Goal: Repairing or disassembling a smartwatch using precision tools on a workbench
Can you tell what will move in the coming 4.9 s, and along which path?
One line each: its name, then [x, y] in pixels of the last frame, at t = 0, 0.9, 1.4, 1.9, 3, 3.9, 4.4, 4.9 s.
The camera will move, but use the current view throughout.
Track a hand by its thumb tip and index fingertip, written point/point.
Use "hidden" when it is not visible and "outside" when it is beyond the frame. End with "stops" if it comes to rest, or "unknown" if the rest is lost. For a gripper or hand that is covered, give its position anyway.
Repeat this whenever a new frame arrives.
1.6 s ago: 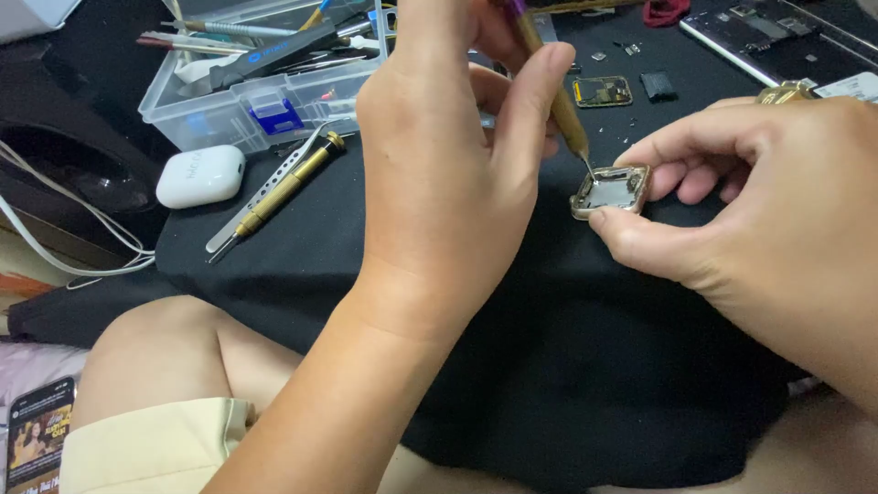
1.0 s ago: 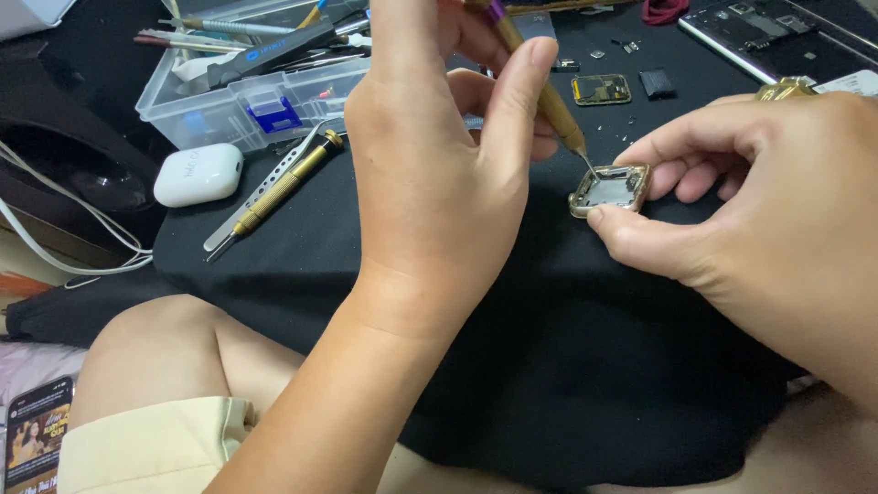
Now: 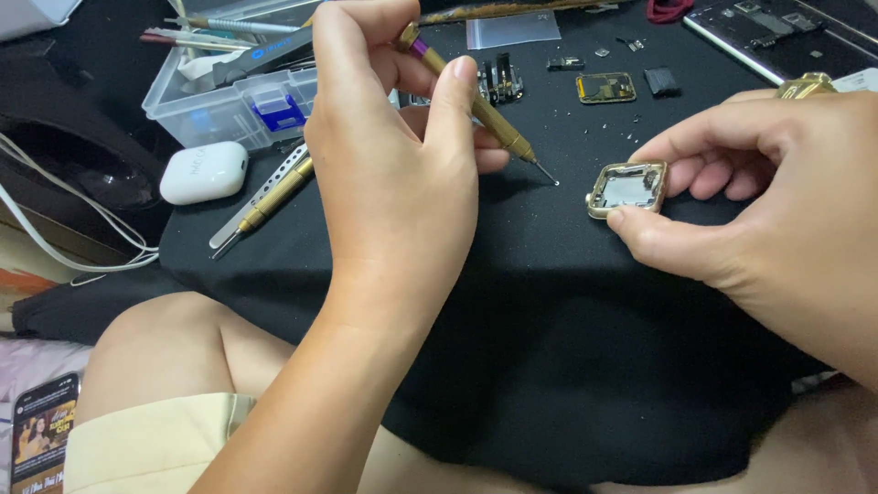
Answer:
gold precision screwdriver with purple band: [476, 104] [475, 104] [534, 82] [554, 82] [596, 66] [593, 66] [608, 70] [603, 69]
left hand: [467, 62]/[412, 5] [467, 58]/[411, 8] [523, 30]/[473, 10] [552, 31]/outside [590, 30]/outside [617, 61]/[579, 33] [634, 70]/[611, 8] [619, 64]/[593, 13]

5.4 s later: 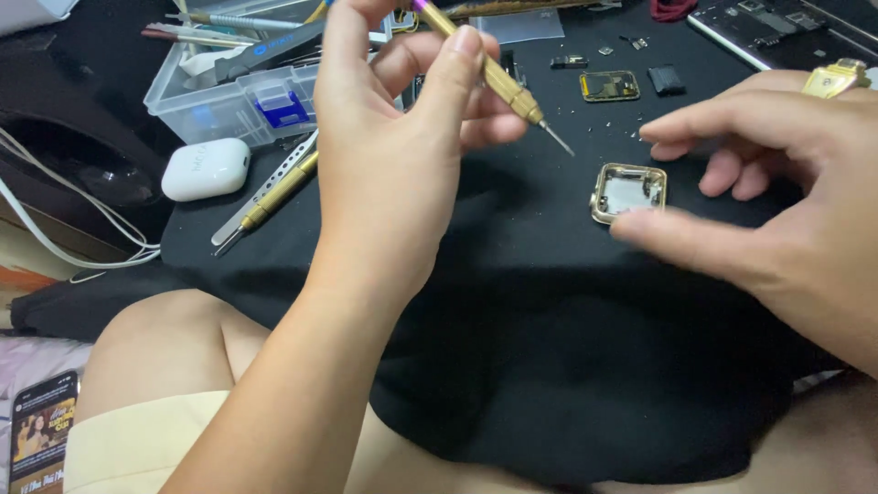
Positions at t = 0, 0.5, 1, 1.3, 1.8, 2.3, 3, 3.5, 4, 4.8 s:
gold precision screwdriver with purple band: [491, 71] hidden hidden hidden hidden [517, 111] [564, 88] [565, 91] [565, 93] [463, 102]
left hand: [469, 44]/outside [613, 227]/[574, 156] [616, 233]/[588, 179] [617, 233]/[590, 180] [606, 226]/[594, 187] [521, 90]/outside [599, 76]/outside [597, 79]/outside [597, 78]/outside [482, 85]/[406, 11]
right hand: [638, 229]/[654, 145] [651, 166]/[652, 169] [651, 172]/[651, 175] [654, 173]/[647, 179] [644, 283]/[668, 172] [635, 245]/[691, 129] [637, 249]/[672, 208] [635, 252]/[656, 183] [641, 252]/[657, 191] [643, 230]/[654, 189]

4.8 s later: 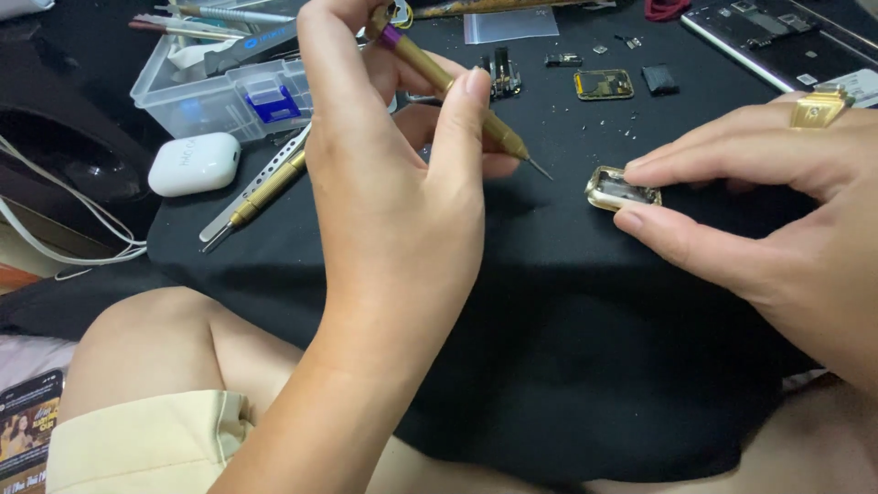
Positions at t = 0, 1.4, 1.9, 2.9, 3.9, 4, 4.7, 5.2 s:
gold precision screwdriver with purple band: [457, 93] [557, 73] [557, 77] [542, 80] [545, 80] [546, 81] [476, 67] [453, 43]
left hand: [475, 76]/outside [583, 45]/outside [582, 50]/outside [561, 54]/outside [566, 51]/outside [564, 53]/outside [499, 46]/outside [481, 34]/outside
right hand: [636, 226]/[647, 184] [642, 220]/[700, 117] [643, 222]/[696, 123] [637, 228]/[648, 181] stops

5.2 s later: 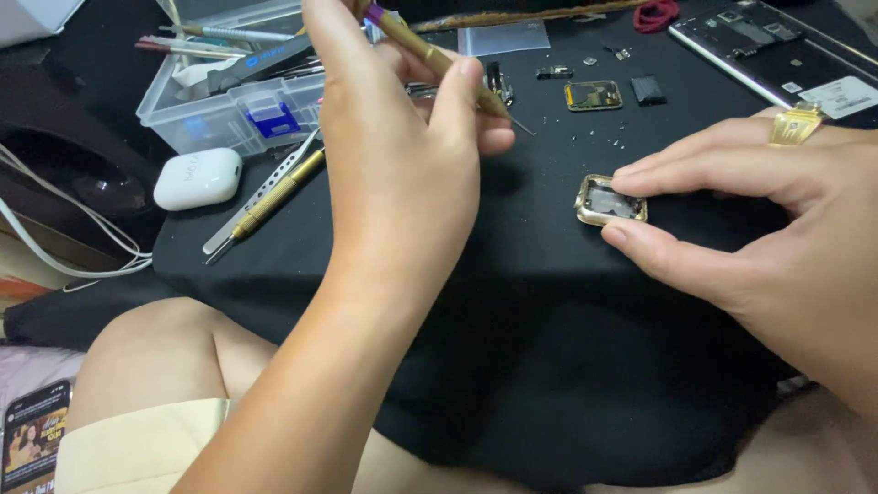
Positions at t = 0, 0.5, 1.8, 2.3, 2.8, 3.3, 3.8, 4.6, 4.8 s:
gold precision screwdriver with purple band: [442, 65] [478, 52] [490, 68] [447, 91] [458, 105] [458, 113] [464, 123] stops
left hand: [468, 56]/outside [504, 45]/[451, 1] [517, 80]/outside [482, 64]/outside [494, 71]/[403, 2] [498, 77]/[416, 14] [499, 78]/[423, 35] stops

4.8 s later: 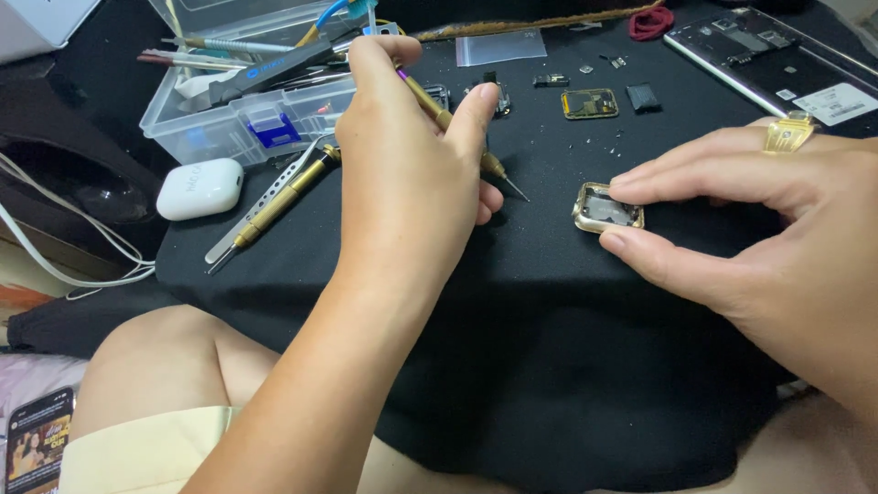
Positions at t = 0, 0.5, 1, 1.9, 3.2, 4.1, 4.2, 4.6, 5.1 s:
gold precision screwdriver with purple band: [457, 132] [453, 130] [516, 118] [534, 125] hidden hidden hidden hidden hidden
left hand: [491, 83]/[413, 42] [486, 85]/[413, 44] [564, 91]/[487, 6] [590, 114]/[532, 25] [628, 183]/[645, 126] [600, 196]/[643, 141] [599, 201]/[643, 138] [600, 204]/[649, 123] [599, 201]/[643, 138]
right hand: [625, 246]/[631, 200] [623, 244]/[629, 197] [614, 225]/[620, 200] [613, 224]/[623, 199] [621, 232]/[622, 208] [615, 231]/[622, 201] [620, 239]/[624, 200] [613, 234]/[616, 205] [628, 233]/[624, 199]

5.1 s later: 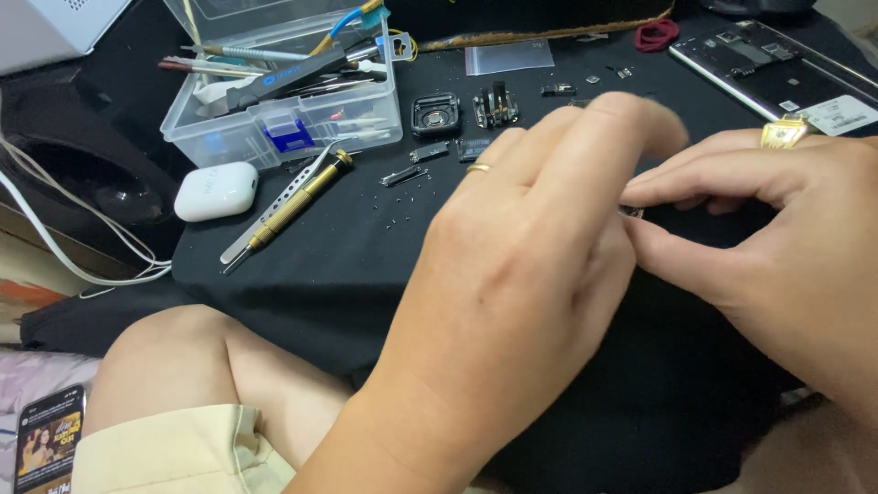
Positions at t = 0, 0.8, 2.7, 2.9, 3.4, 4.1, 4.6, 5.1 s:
gold precision screwdriver with purple band: hidden [470, 111] hidden hidden outside [518, 81] [523, 104] [525, 121]
open gold smartwatch case: [631, 211] [609, 202] [528, 262] [533, 248] [591, 220] [664, 166] stops
left hand: [606, 201]/[649, 140] [479, 102]/[462, 44] unknown
right hand: [634, 237]/[631, 204] [628, 245]/[643, 191] [531, 282]/[540, 240] [543, 269]/[552, 225] [587, 243]/[601, 172] [704, 117]/[694, 65] [678, 153]/[687, 99] [666, 151]/[685, 135]

